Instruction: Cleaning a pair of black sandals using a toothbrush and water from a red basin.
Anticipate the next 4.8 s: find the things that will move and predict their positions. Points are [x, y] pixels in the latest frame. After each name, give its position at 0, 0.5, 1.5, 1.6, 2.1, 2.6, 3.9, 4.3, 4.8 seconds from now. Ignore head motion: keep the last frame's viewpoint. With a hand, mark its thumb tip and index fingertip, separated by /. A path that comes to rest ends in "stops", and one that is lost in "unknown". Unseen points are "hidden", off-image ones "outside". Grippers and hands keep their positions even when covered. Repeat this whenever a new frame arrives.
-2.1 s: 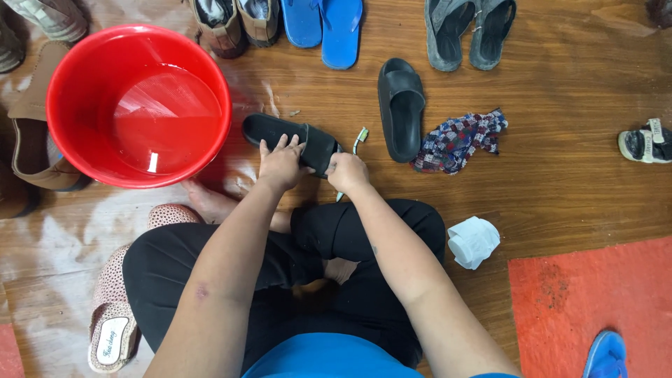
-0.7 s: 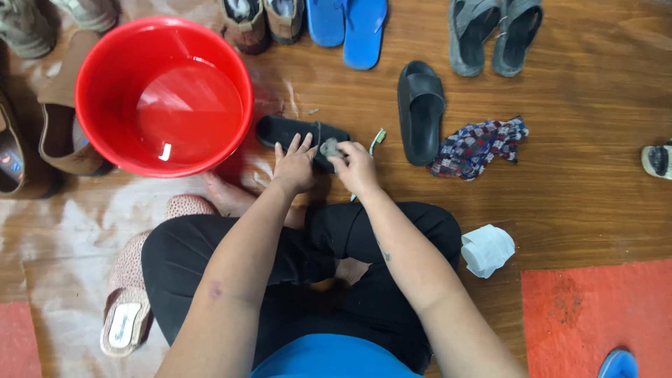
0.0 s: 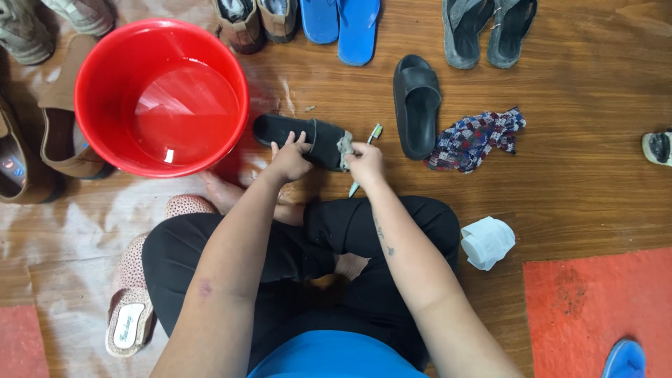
crumpled gray tissue wad: [345, 149] [342, 156] [338, 143] [318, 145] [314, 129] [316, 115] [347, 145] [341, 156] [338, 167]
left hand: [309, 167]/[316, 151] [310, 165]/[314, 155] [321, 155]/[316, 151] stops
right hand: [346, 157]/[349, 147] [339, 163]/[341, 148] [351, 152]/[341, 136] [324, 156]/[321, 134] [321, 133]/[314, 125] [323, 119]/[319, 113] [349, 150]/[348, 143] [339, 159]/[339, 151] [336, 170]/[335, 173]

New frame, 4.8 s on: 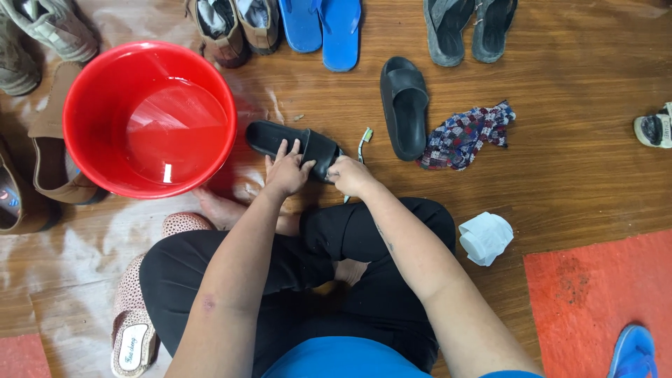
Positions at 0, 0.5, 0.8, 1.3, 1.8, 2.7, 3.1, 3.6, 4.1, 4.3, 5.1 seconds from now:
black slide sandal: [294, 148] [298, 146] [299, 142] [302, 152] [302, 170] [299, 170] [297, 172] [298, 174] stops
crumpled gray tissue wad: [332, 174] [329, 187] [371, 142] [375, 139] [328, 162] [279, 129] [303, 163] [287, 149] [266, 124] [274, 144] [324, 210]
left hand: [311, 163]/[309, 162] [314, 159]/[311, 156] [321, 149]/[303, 140] [280, 152]/[286, 144] [298, 166]/[296, 172] [278, 150]/[292, 176] [277, 152]/[294, 175] [277, 157]/[295, 178] [275, 155]/[296, 177] [275, 159]/[294, 180] [270, 158]/[292, 173]
right hand: [331, 178]/[329, 180] [325, 186]/[338, 196] [363, 141]/[365, 144] [371, 134]/[389, 123] [328, 166]/[333, 163] [284, 129]/[282, 130] [308, 167]/[308, 165] [293, 149]/[292, 150] [269, 124]/[271, 127] [279, 144]/[279, 145] [327, 215]/[325, 212]

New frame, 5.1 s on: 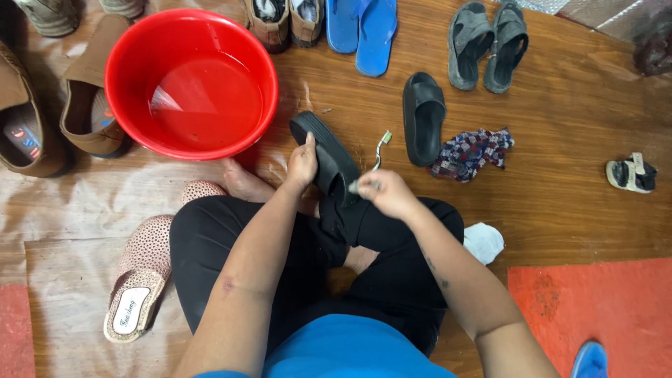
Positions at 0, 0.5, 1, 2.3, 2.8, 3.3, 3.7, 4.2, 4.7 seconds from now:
black slide sandal: [327, 158] [328, 153] [326, 155] [319, 154] [322, 155] [323, 149] [326, 142] [325, 146] [320, 151]
crumpled gray tissue wad: [357, 187] [342, 157] [319, 142] [319, 143] [352, 165] [318, 125] [313, 114] [365, 129] [323, 131]
left hand: [309, 133]/[321, 153] [335, 168]/[331, 153] [331, 174]/[328, 155] [332, 175]/[327, 157] [331, 173]/[328, 151] [329, 171]/[327, 152] [332, 169]/[329, 149] [333, 167]/[329, 153] [332, 161]/[327, 156]
right hand: [359, 191]/[357, 189] [345, 160]/[344, 156] [323, 142]/[324, 144] [323, 144]/[324, 144] [354, 167]/[353, 167] [323, 123]/[321, 124] [319, 114]/[316, 117] [364, 119]/[364, 116] [320, 120]/[318, 111]

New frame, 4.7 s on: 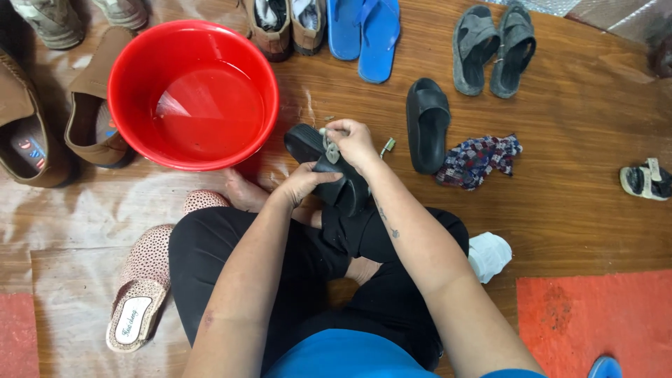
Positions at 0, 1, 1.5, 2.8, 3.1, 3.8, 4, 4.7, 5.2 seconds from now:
black slide sandal: [328, 168] [328, 165] [327, 163] [353, 130] [328, 142] [351, 137] stops
crumpled gray tissue wad: [331, 145] [334, 150] [359, 195] [421, 184] stops
checkered knitted cloth: [478, 161] [478, 161] [478, 161] [483, 151] [478, 152] [480, 149] [476, 149] [473, 122] [462, 183]
left hand: [339, 177]/[335, 170] [339, 176]/[336, 169] [340, 170]/[335, 168] [329, 141]/[328, 129] [315, 126]/[309, 146] [206, 110]/[191, 110] [199, 152]/[183, 149] [220, 242]/[193, 222] [455, 219]/[453, 165]
right hand: [328, 135]/[326, 126] [337, 154]/[334, 150] [370, 201]/[364, 195] [436, 160]/[455, 154] [453, 155]/[466, 146] [435, 164]/[459, 155] [439, 164]/[462, 162] [632, 86]/[614, 99] [570, 77]/[474, 84]

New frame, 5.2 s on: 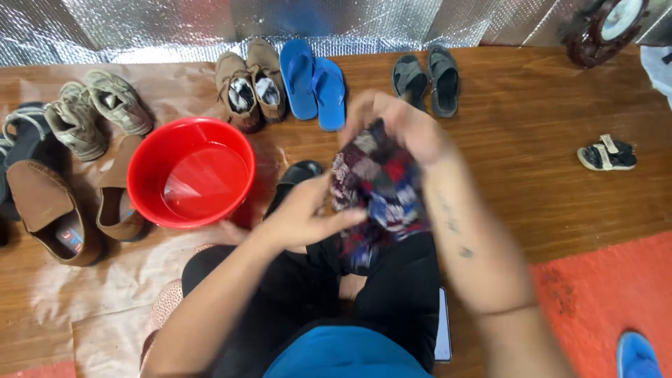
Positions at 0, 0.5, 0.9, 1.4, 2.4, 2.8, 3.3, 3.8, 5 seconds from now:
checkered knitted cloth: [378, 194] [345, 204] [339, 218] [346, 223] [330, 165] [334, 196] [325, 158] [317, 153] [313, 243]
left hand: [362, 222]/[358, 182] [255, 163]/[302, 169] [305, 197]/[316, 202] [299, 183]/[312, 193] [278, 176]/[282, 164] [284, 173]/[283, 175] [278, 175]/[268, 139] [262, 171]/[253, 162] [304, 260]/[300, 230]
right hand: [383, 105]/[342, 123] [461, 214]/[379, 175] [399, 195]/[396, 196] [381, 195]/[354, 181] [396, 161]/[390, 134] [384, 173]/[382, 156] [397, 155]/[403, 125] [407, 158]/[407, 158] [325, 263]/[317, 254]

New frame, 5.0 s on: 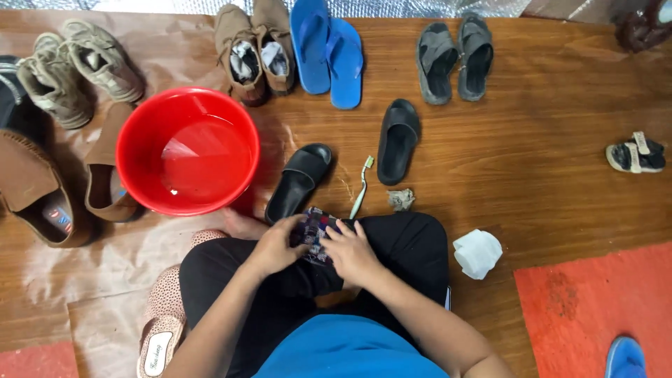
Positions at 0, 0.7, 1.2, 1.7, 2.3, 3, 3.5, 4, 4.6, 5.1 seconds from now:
black slide sandal: [298, 183] [298, 183] [298, 183] [298, 183] [298, 183] [297, 172] [286, 175] stops
checkered knitted cloth: [320, 235] [317, 231] [338, 199] [342, 223] [340, 217] [384, 167] [309, 162] [310, 174] [315, 140] [297, 170]
left hand: [307, 249]/[304, 216] [292, 230]/[299, 204] [280, 194]/[278, 168] [255, 177]/[261, 167] [338, 192]/[339, 181] [313, 204]/[303, 180] [319, 214]/[304, 188] [317, 212]/[310, 190] [314, 210]/[304, 180] [317, 211]/[305, 195]
right hand: [328, 251]/[320, 241] [340, 234]/[332, 231] [412, 177]/[372, 170] [425, 180]/[410, 173] [336, 208]/[341, 195] [372, 158]/[388, 170] [289, 178]/[288, 156] [308, 194]/[297, 184] [315, 155]/[316, 154] [297, 187]/[297, 164]

